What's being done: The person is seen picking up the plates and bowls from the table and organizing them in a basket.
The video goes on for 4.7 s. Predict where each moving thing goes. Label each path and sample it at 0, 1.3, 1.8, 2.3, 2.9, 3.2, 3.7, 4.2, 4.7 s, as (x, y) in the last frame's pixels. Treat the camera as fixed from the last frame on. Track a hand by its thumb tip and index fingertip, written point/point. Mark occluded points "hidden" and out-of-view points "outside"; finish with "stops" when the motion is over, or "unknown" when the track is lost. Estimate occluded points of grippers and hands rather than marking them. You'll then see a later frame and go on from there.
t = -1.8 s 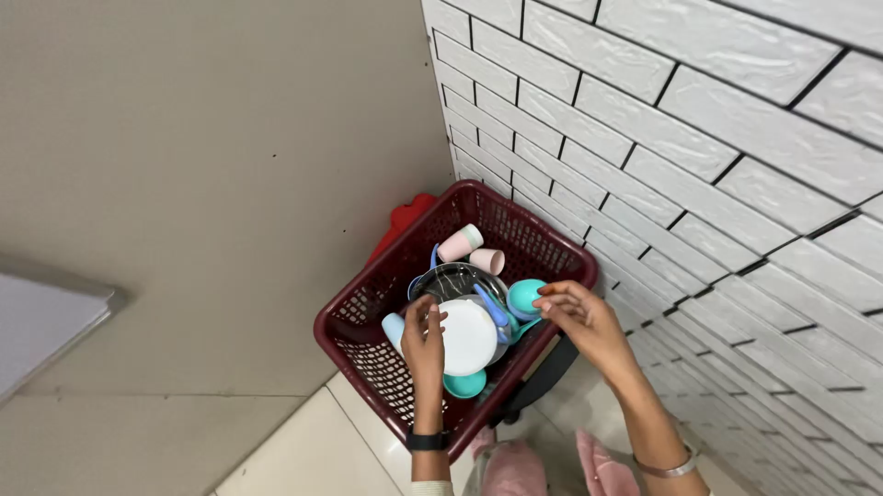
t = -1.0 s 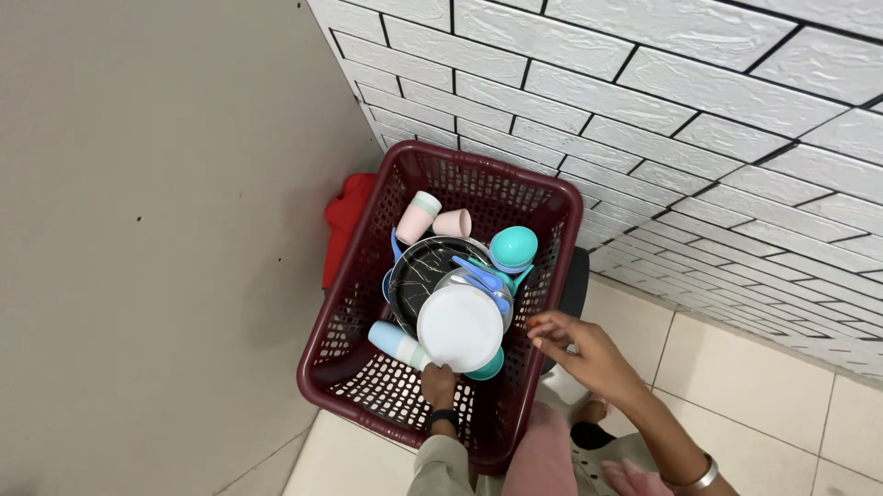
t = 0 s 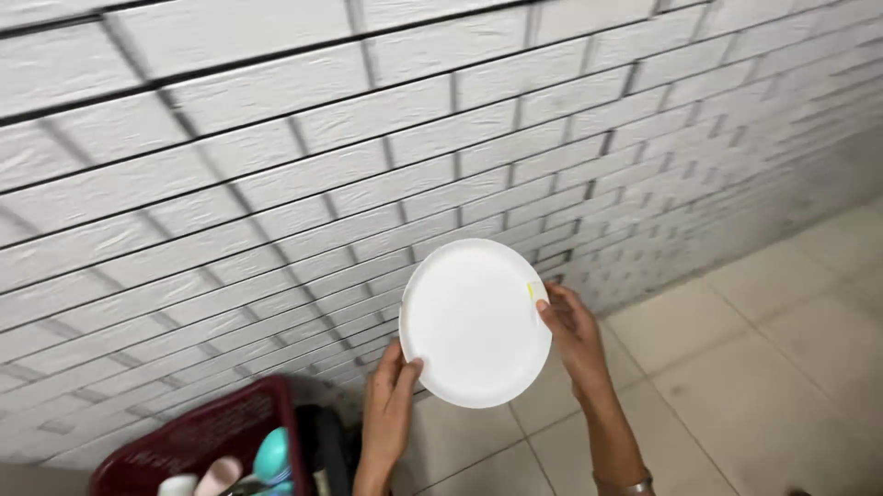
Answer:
small white plate: (476, 322) outside outside outside outside outside outside outside outside
left hand: (415, 362)/(415, 335) outside outside outside outside outside outside outside outside
right hand: (539, 303)/(542, 286) outside outside outside outside outside outside outside outside

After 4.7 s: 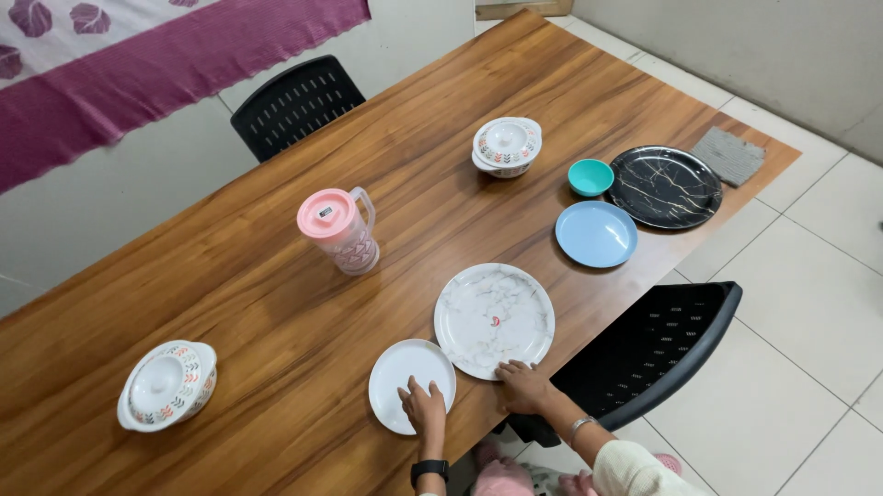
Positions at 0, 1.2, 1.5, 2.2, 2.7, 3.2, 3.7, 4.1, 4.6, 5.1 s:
left hand: (433, 384)/(407, 378) outside outside outside outside outside outside outside outside outside
right hand: (504, 414)/(498, 369) outside outside outside outside outside outside outside outside outside

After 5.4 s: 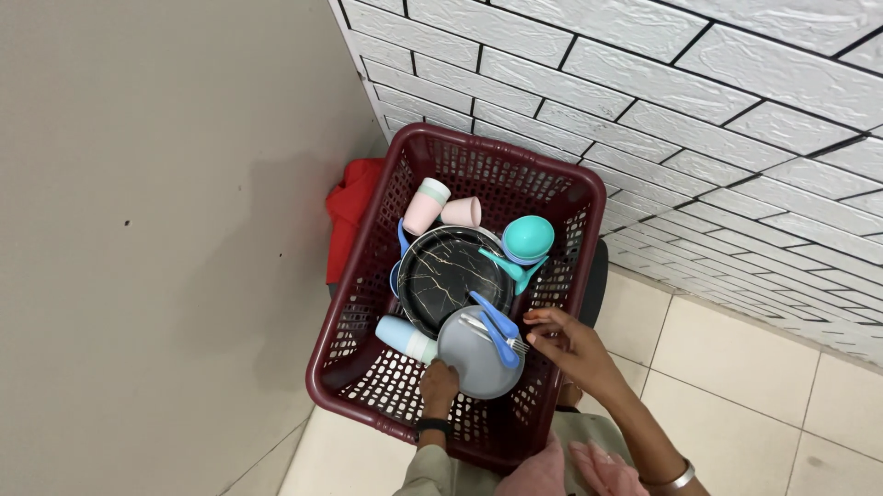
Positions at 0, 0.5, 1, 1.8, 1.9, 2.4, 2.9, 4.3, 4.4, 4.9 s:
black marble-pattern plate: (453, 277) (456, 275) (430, 294) (817, 449) outside outside outside outside outside outside
left hand: (451, 366)/(443, 369) (429, 319)/(414, 327) (405, 330)/(395, 327) (701, 456)/(703, 445) (754, 482)/(759, 464) outside outside outside outside outside
right hand: (532, 338)/(527, 318) (523, 346)/(518, 327) (521, 343)/(518, 323) outside outside outside outside unknown

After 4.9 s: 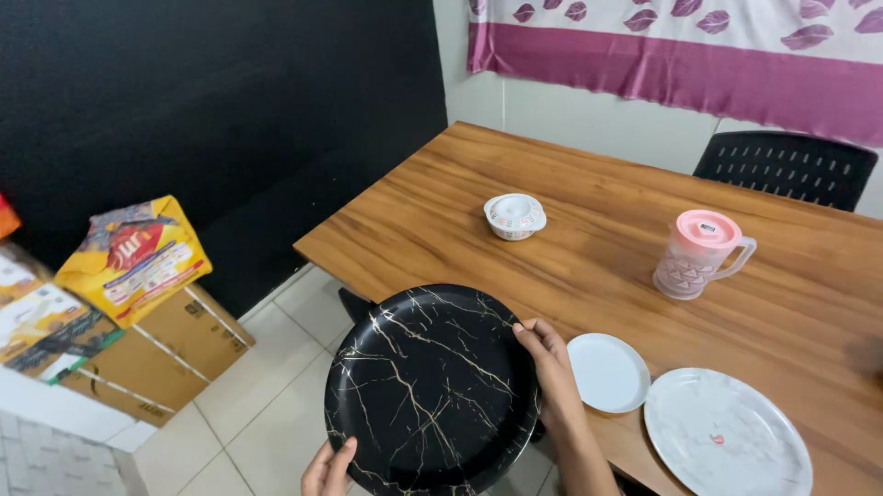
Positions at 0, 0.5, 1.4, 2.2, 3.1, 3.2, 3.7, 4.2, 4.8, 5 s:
small white plate: (607, 372) (607, 372) (607, 372) (607, 372) (614, 380) (614, 375) (613, 345) (622, 346) (624, 354) (623, 355)
black marble-pattern plate: (432, 391) (454, 325) (504, 323) (519, 325) (514, 337) (519, 340) (518, 333) (520, 335) (515, 328) (510, 327)
left hand: (350, 444)/(351, 428) (390, 325)/(396, 326) (471, 305)/(472, 308) (477, 327)/(472, 340) (476, 340)/(472, 348) (482, 345)/(478, 352) (478, 331)/(475, 335) (482, 332)/(476, 333) (475, 325)/(472, 331) (469, 324)/(468, 331)
right hand: (521, 329)/(516, 334) (508, 307)/(518, 311) (539, 352)/(570, 345) (551, 347)/(571, 331) (565, 352)/(589, 337) (570, 355)/(594, 335) (570, 350)/(592, 327) (578, 340)/(602, 335) (581, 353)/(602, 340) (578, 353)/(600, 342)

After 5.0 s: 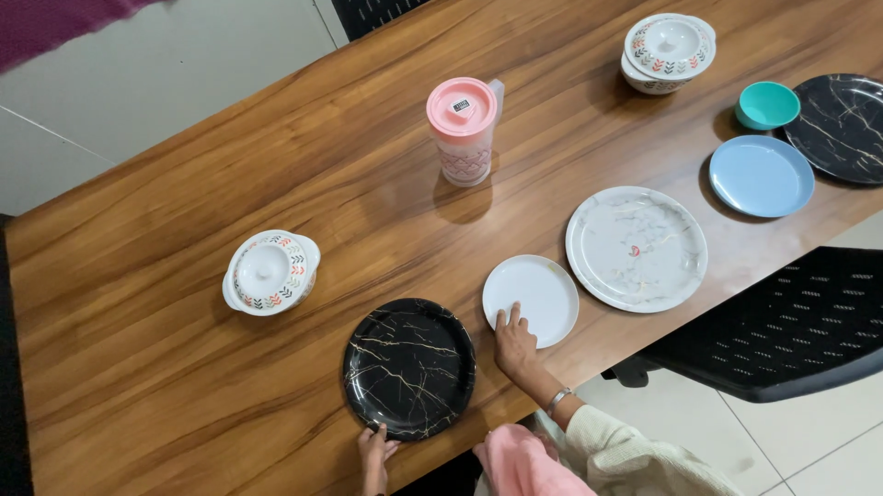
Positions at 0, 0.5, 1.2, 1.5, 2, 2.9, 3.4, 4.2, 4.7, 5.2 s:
black marble-pattern plate: (408, 369) (396, 382) (397, 390) (398, 376) stops
left hand: (382, 422)/(389, 427) (376, 436)/(379, 437) (379, 450)/(363, 454) (375, 464)/(359, 450) outside/(624, 483) outside outside outside outside outside
right hand: (505, 344)/(504, 311) (455, 399)/(438, 355) (447, 419)/(437, 376) (440, 489)/(429, 441) outside outside outside unknown

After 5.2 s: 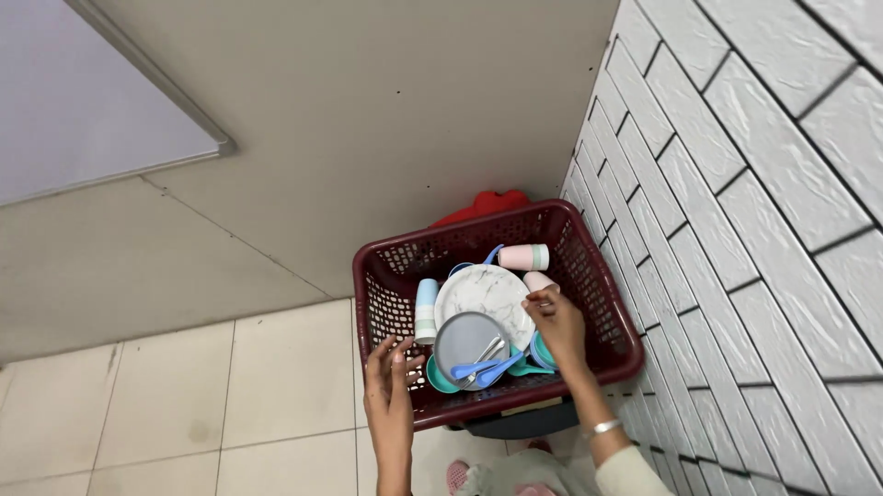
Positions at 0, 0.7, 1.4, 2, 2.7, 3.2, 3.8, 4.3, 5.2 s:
small grey plate: (472, 350) (474, 348) (403, 441) outside hidden hidden hidden hidden hidden
left hand: (395, 353)/(392, 336) (420, 357)/(413, 350) outside outside unknown
right hand: (523, 303)/(529, 301) (497, 319)/(495, 314) (427, 386)/(415, 372) outside unknown

